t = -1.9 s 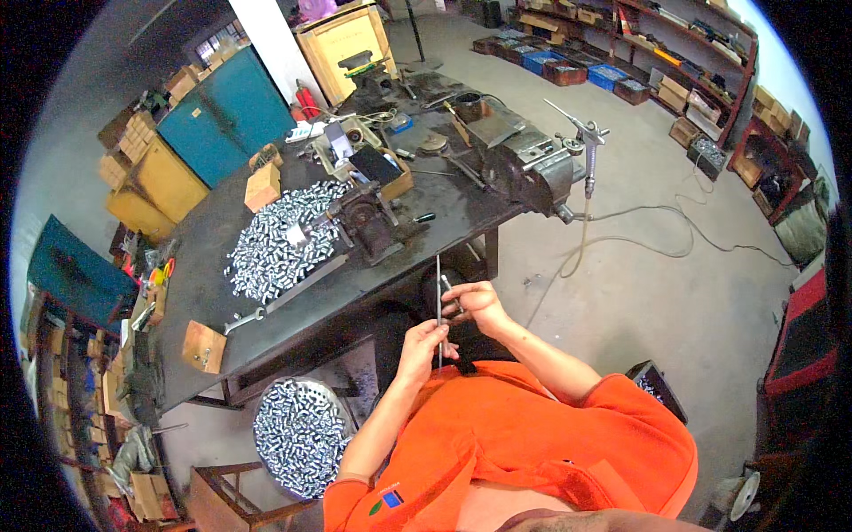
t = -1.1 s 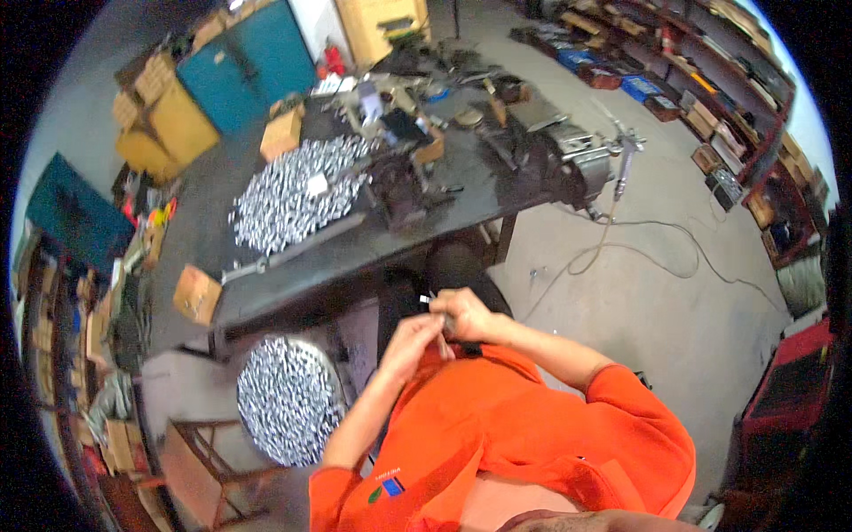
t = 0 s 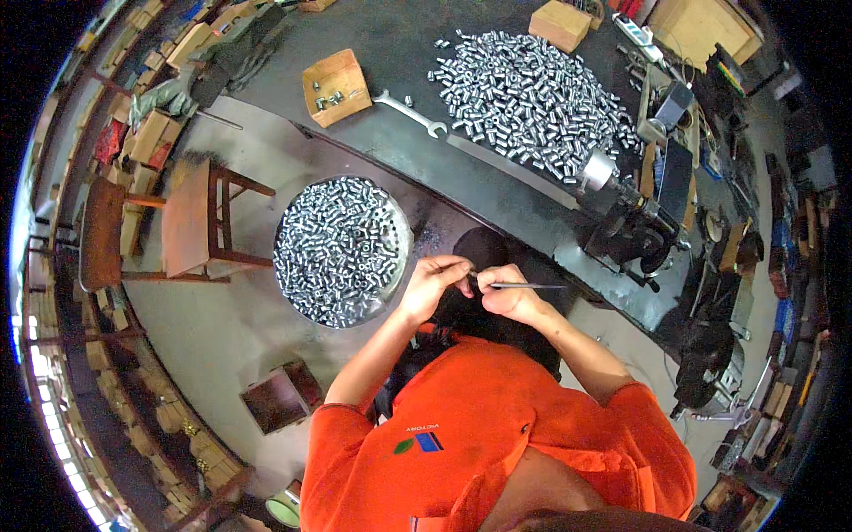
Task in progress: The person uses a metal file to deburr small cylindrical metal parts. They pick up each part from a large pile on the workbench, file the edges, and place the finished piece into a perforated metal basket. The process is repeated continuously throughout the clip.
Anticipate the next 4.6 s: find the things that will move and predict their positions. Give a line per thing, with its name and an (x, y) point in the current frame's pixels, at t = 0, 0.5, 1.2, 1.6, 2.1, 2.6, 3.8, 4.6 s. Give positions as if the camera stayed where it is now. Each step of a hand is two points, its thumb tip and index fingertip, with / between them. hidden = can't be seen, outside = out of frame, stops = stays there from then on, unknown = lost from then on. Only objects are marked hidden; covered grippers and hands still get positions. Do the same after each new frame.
thin metal file: (522, 285) (517, 299) (527, 294) (521, 294) (521, 295) (502, 271) (463, 291) (495, 275)
short metal plug tool: (475, 278) (482, 283) (494, 281) (487, 277) (484, 277) (469, 261) (443, 270) (467, 256)
small cylindrical metal part: hidden hidden hidden hidden hidden (376, 296) (433, 267) (402, 254)
left hand: (463, 263)/(471, 269) (389, 316)/(394, 310) (386, 382)/(382, 380) (372, 336)/(372, 342) (375, 292)/(368, 285) (375, 297)/(372, 291) (435, 261)/(436, 265) (404, 261)/(404, 252)
right hand: (485, 300)/(496, 295) (491, 310)/(498, 311) (502, 308)/(512, 309) (495, 305)/(503, 307) (494, 304)/(501, 306) (480, 285)/(486, 286) (448, 294)/(455, 288) (473, 284)/(485, 279)

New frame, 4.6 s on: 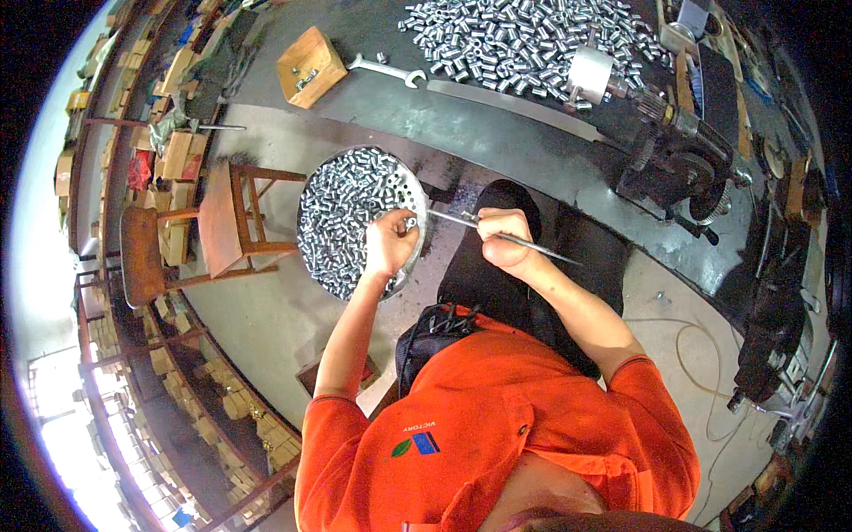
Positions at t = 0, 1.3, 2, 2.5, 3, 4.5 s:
thin metal file: (506, 235) (485, 225) (496, 232) (484, 243) (480, 255) (496, 225)
short metal plug tool: (470, 217) (467, 208) (466, 213) (454, 228) (456, 231) (470, 206)
small cylindrical metal part: hidden hidden (415, 234) (434, 227) (446, 227) (410, 207)
left hand: (414, 229)/(412, 219) (404, 9)/outside (414, 241)/(415, 231) (424, 226)/(433, 219) (450, 236)/(452, 224) (408, 204)/(419, 198)
right hand: (479, 249)/(497, 241) (474, 242)/(489, 238) (475, 241)/(489, 239) (466, 258)/(478, 250) (466, 259)/(471, 251) (479, 238)/(494, 236)

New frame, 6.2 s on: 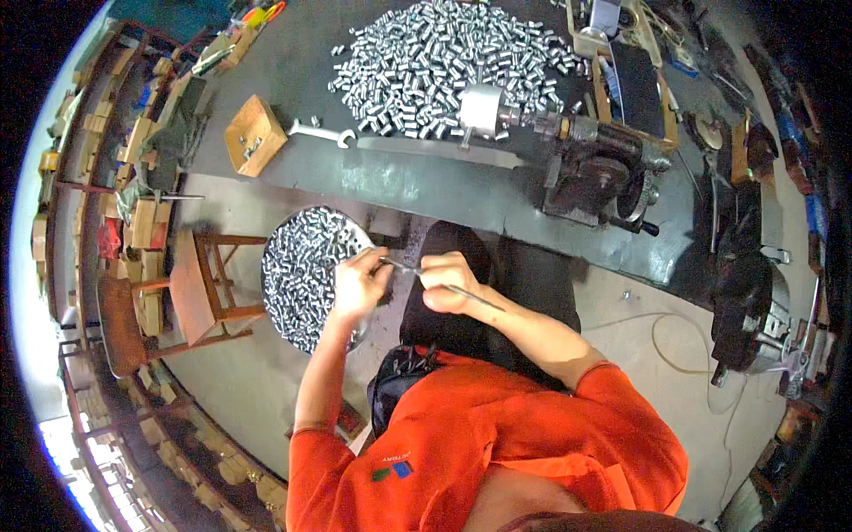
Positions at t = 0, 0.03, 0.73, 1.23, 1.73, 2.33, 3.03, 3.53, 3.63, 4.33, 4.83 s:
short metal plug tool: (415, 271) (418, 272) (418, 257) (416, 259) (406, 269) (408, 278) (420, 261) (412, 268) (404, 277) (423, 261) (419, 255)
small cylindrical metal part: hidden hidden hidden hidden (385, 280) (400, 277) (366, 268) (382, 274) (396, 277) (369, 208) hidden
left hand: (388, 266)/(385, 255) (380, 259)/(377, 248) (331, 190)/(328, 178) (368, 278)/(369, 267) (373, 274)/(384, 272) (396, 273)/(398, 269) (371, 273)/(365, 265) (387, 279)/(384, 269) (397, 281)/(396, 270) (353, 208)/(373, 199) (377, 62)/(371, 52)
right hand: (427, 296)/(446, 288) (428, 295)/(448, 287) (425, 286)/(444, 280) (423, 285)/(442, 281) (420, 296)/(434, 288) (417, 301)/(424, 293) (432, 292)/(448, 282) (425, 294)/(438, 288) (423, 302)/(435, 295) (428, 290)/(449, 282) (426, 281)/(442, 278)

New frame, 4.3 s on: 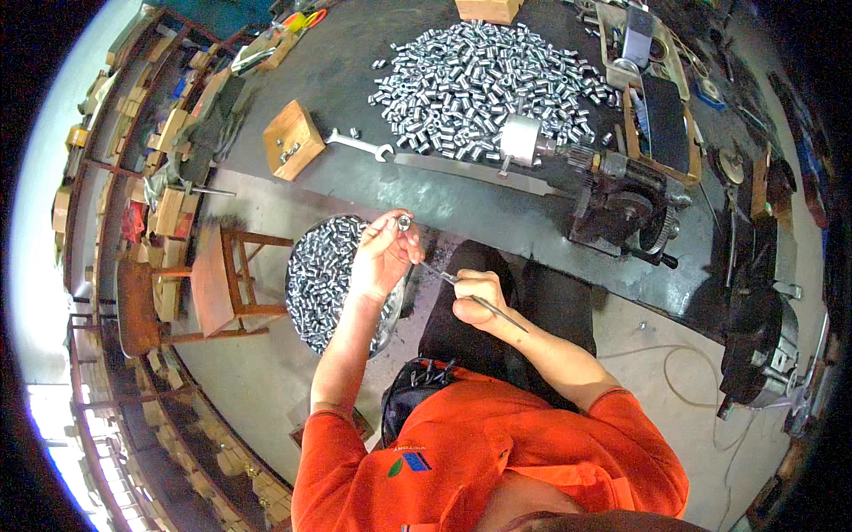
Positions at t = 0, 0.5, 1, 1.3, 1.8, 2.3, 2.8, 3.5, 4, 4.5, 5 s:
short metal plug tool: (450, 278) (447, 271) (446, 272) (450, 271) (443, 274) (433, 283) (441, 282) (463, 267) (463, 265) (460, 266) (453, 276)
small cylindrical metal part: hidden hidden hidden hidden (386, 272) (421, 279) (430, 278) (390, 267) (398, 261) (407, 264) (380, 252)
left hand: (388, 220)/(408, 214) (421, 81)/(414, 69) (363, 277)/(362, 265) (382, 283)/(388, 274) (392, 275)/(391, 274) (414, 273)/(423, 273) (432, 286)/(436, 272) (393, 272)/(391, 262) (403, 266)/(401, 255) (410, 269)/(409, 258) (388, 256)/(383, 246)
right hand: (453, 306)/(473, 300) (451, 297)/(467, 296) (453, 299)/(470, 298) (455, 298)/(473, 296) (448, 300)/(466, 298) (447, 308)/(458, 305) (449, 305)/(463, 302) (468, 302)/(488, 297) (473, 297)/(487, 293) (466, 301)/(483, 295) (459, 308)/(480, 302)

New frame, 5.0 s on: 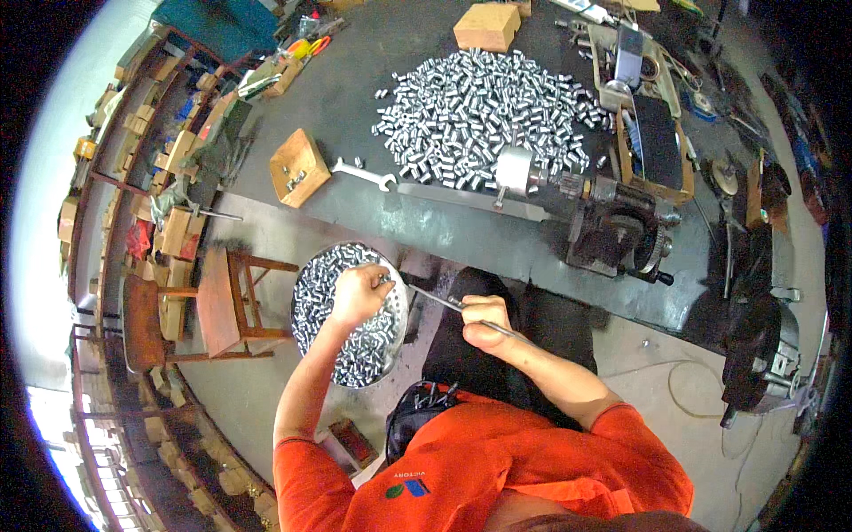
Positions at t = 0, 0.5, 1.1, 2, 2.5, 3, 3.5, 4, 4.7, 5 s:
short metal plug tool: (455, 302) (456, 293) (451, 300) (435, 315) (439, 312) (449, 305) (443, 308) (455, 305) (450, 305) (448, 304)
small cylindrical metal part: hidden hidden hidden (422, 311) (430, 308) (395, 303) (413, 311) hidden hidden hidden
left hand: (392, 283)/(388, 273) (391, 154)/(390, 140) (386, 307)/(383, 303) (415, 302)/(424, 307) (431, 315)/(434, 304) (402, 307)/(399, 297) (418, 315)/(416, 305) (410, 184)/(400, 170) (387, 292)/(381, 289) (392, 297)/(387, 287)
right hand: (461, 332)/(482, 326) (460, 322)/(479, 320) (457, 327)/(475, 323) (449, 340)/(460, 335) (447, 338)/(463, 330) (459, 334)/(476, 327) (454, 334)/(470, 328) (464, 328)/(482, 326) (454, 330)/(476, 327) (453, 331)/(472, 328)

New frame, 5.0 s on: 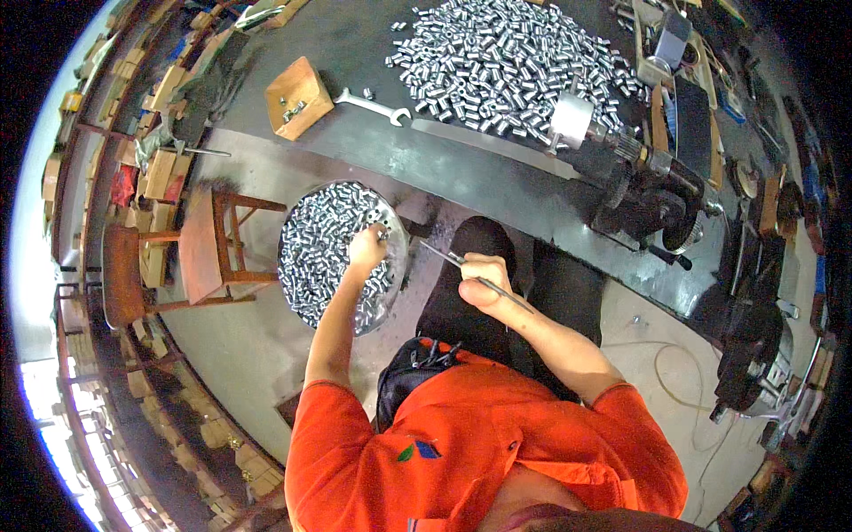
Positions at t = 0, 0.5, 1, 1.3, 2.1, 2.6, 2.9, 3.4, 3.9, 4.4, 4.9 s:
small cylindrical metal part: (382, 235) (425, 259) (439, 264) (405, 245) (430, 263) (460, 80) hidden hidden hidden hidden hidden
left hand: (387, 243)/(382, 232) (427, 268)/(428, 254) (441, 269)/(444, 262) (410, 249)/(411, 237) (432, 265)/(434, 253) (459, 94)/(454, 76) (408, 105)/(403, 85) (374, 244)/(367, 238) (383, 249)/(381, 243) (400, 243)/(392, 240) (394, 241)/(395, 238)

